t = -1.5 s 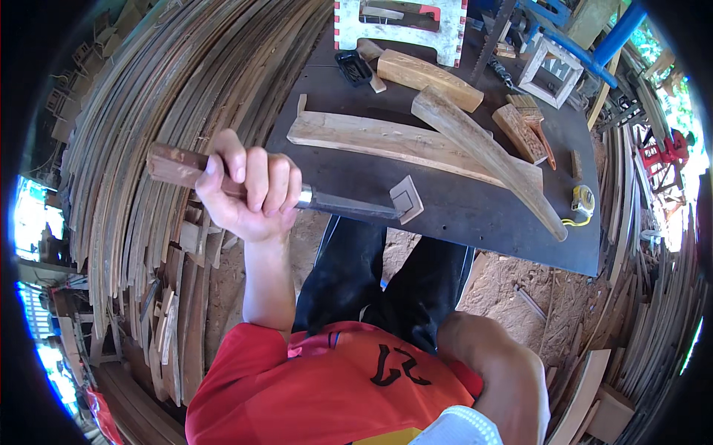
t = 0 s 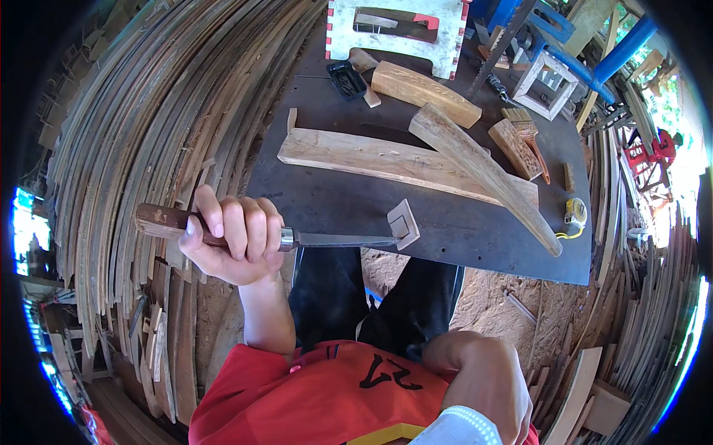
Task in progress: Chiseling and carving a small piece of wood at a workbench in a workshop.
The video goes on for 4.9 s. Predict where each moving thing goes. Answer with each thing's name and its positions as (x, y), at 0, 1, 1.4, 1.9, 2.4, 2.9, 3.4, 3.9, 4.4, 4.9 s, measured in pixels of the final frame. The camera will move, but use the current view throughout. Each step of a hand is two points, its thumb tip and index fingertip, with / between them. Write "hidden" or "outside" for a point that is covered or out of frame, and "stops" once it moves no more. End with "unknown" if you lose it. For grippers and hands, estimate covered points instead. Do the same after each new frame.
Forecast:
wooden-handled chisel: (284, 238) (305, 253) (297, 244) (310, 242) (294, 242) (247, 204) (279, 194) (351, 178) (416, 182) (474, 147)
left hand: (184, 217)/(217, 231) (196, 256)/(227, 254) (174, 256)/(215, 250) (191, 258)/(221, 252) (178, 245)/(215, 246) (158, 170)/(182, 197) (199, 139)/(214, 175) (272, 85)/(283, 135) (321, 115)/(403, 127) (533, 153)/(481, 175)
right hand: outside (410, 252)/(408, 206) (408, 252)/(408, 208) (414, 229)/(415, 192) (419, 231)/(407, 196) (423, 229)/(415, 199) (410, 247)/(413, 207) (402, 244)/(417, 210) stops

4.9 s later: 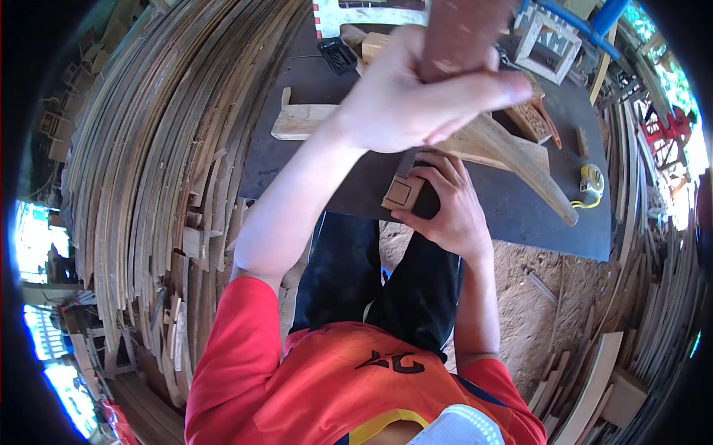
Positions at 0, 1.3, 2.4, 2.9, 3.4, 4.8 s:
wooden-handled chisel: (440, 83) (408, 187) (509, 136) (535, 136) (551, 157) (474, 141)
left hand: (512, 83)/(454, 113) (450, 227)/(410, 215) (538, 199)/(515, 194) (551, 186)/(533, 185) (562, 210)/(532, 200) (499, 194)/(454, 181)

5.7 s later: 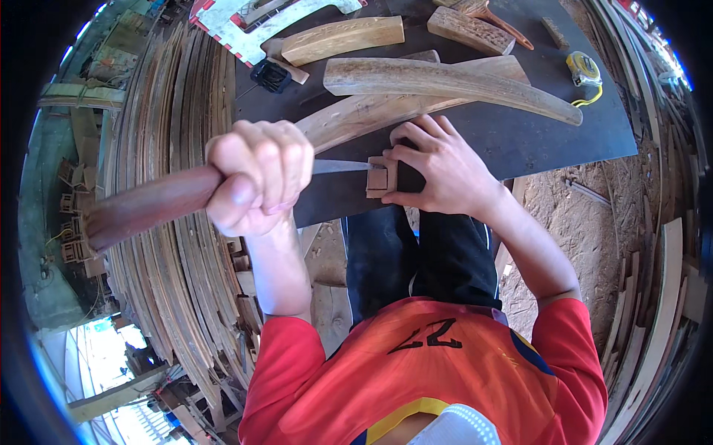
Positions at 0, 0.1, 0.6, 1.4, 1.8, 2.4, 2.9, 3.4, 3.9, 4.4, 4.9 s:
wooden-handled chisel: (262, 176) (245, 179) (216, 212) (237, 162) (248, 128) (272, 185) (254, 153) (246, 155) (249, 160) (239, 173) (286, 133)
small marked wood piece: (381, 177) (380, 177) (376, 174) (415, 135) (419, 143) (415, 140) (399, 142) (394, 139) (399, 154) (405, 153) (405, 156)
left hand: (241, 184)/(249, 201) (207, 194)/(227, 207) (150, 234)/(173, 244) (164, 123)/(191, 157) (219, 138)/(242, 141) (249, 56)/(277, 109) (150, 112)/(191, 137) (148, 126)/(178, 149) (182, 100)/(208, 139) (139, 169)/(165, 205) (194, 85)/(218, 133)
right hand: (393, 195)/(396, 156) (392, 197)/(396, 158) (397, 194)/(392, 151) (422, 140)/(426, 127) (426, 144)/(430, 131) (422, 140)/(430, 130) (427, 148)/(415, 130) (426, 140)/(421, 130) (417, 151)/(424, 129) (414, 161)/(419, 135) (414, 160)/(417, 135)

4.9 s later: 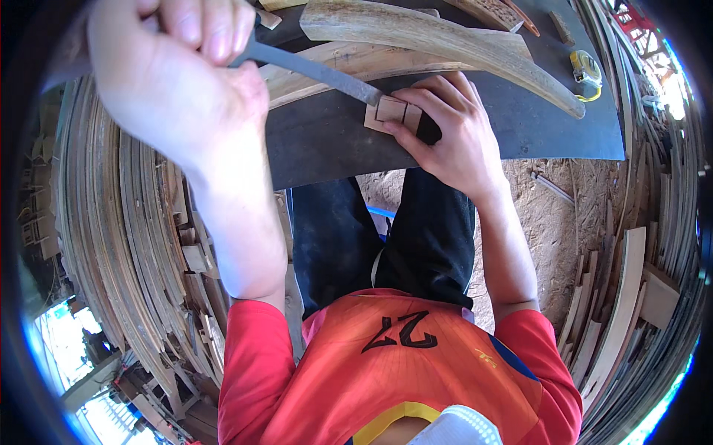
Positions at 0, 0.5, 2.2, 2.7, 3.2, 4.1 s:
wooden-handled chisel: (245, 49) (310, 13) outside (433, 3) outside outside

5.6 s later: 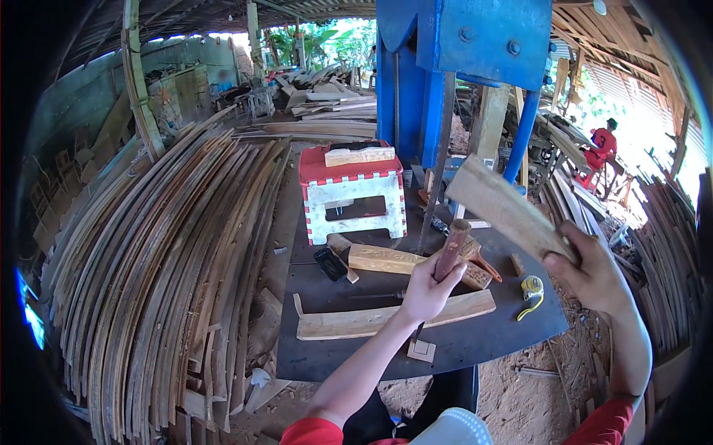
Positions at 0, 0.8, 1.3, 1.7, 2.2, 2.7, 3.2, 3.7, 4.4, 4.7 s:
wooden-handled chisel: (432, 289) (428, 295) (407, 320) (384, 313) (367, 350) (374, 358) (377, 356) (409, 338) (412, 330) (411, 331)
small marked wood piece: (421, 350) (421, 350) (421, 350) (421, 350) (424, 349) (433, 345) stops
curved tapered wooden club: (521, 220) (483, 299) (453, 310) (462, 309) stops
left hand: (466, 263)/(456, 270) (452, 281)/(443, 291) (430, 307)/(419, 316) (415, 304)/(399, 312) (322, 337)/(335, 348) (312, 358)/(338, 362) (326, 342)/(344, 363) (375, 299)/(384, 326) (385, 286)/(392, 314) (384, 286)/(389, 313)
right hand: (549, 261)/(557, 250) (490, 315)/(501, 293) (462, 327)/(468, 305) (458, 334)/(465, 321) (432, 359)/(437, 338) (442, 348)/(443, 340) stops

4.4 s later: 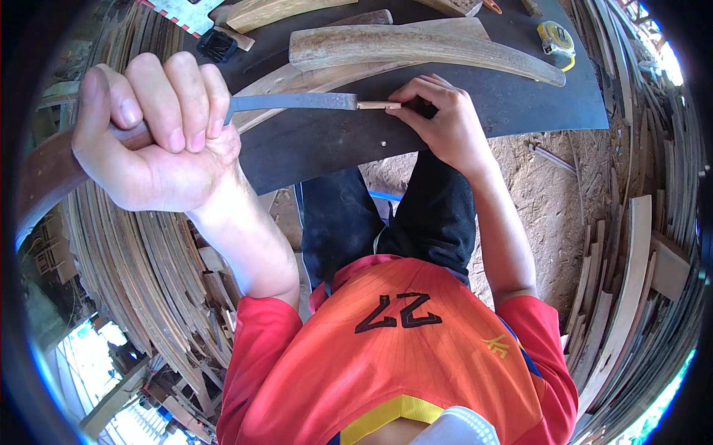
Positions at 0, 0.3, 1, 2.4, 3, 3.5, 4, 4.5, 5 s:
wooden-handled chisel: (230, 109) (228, 111) (228, 113) (234, 113) (231, 115) (230, 118) (239, 118) (238, 119) (287, 81)
left hand: (86, 90)/(122, 122) (85, 92)/(123, 122) (88, 91)/(126, 122) (87, 89)/(129, 123) (89, 93)/(128, 134) (86, 105)/(125, 142) (82, 107)/(120, 143) (79, 110)/(121, 143) (170, 32)/(205, 92)

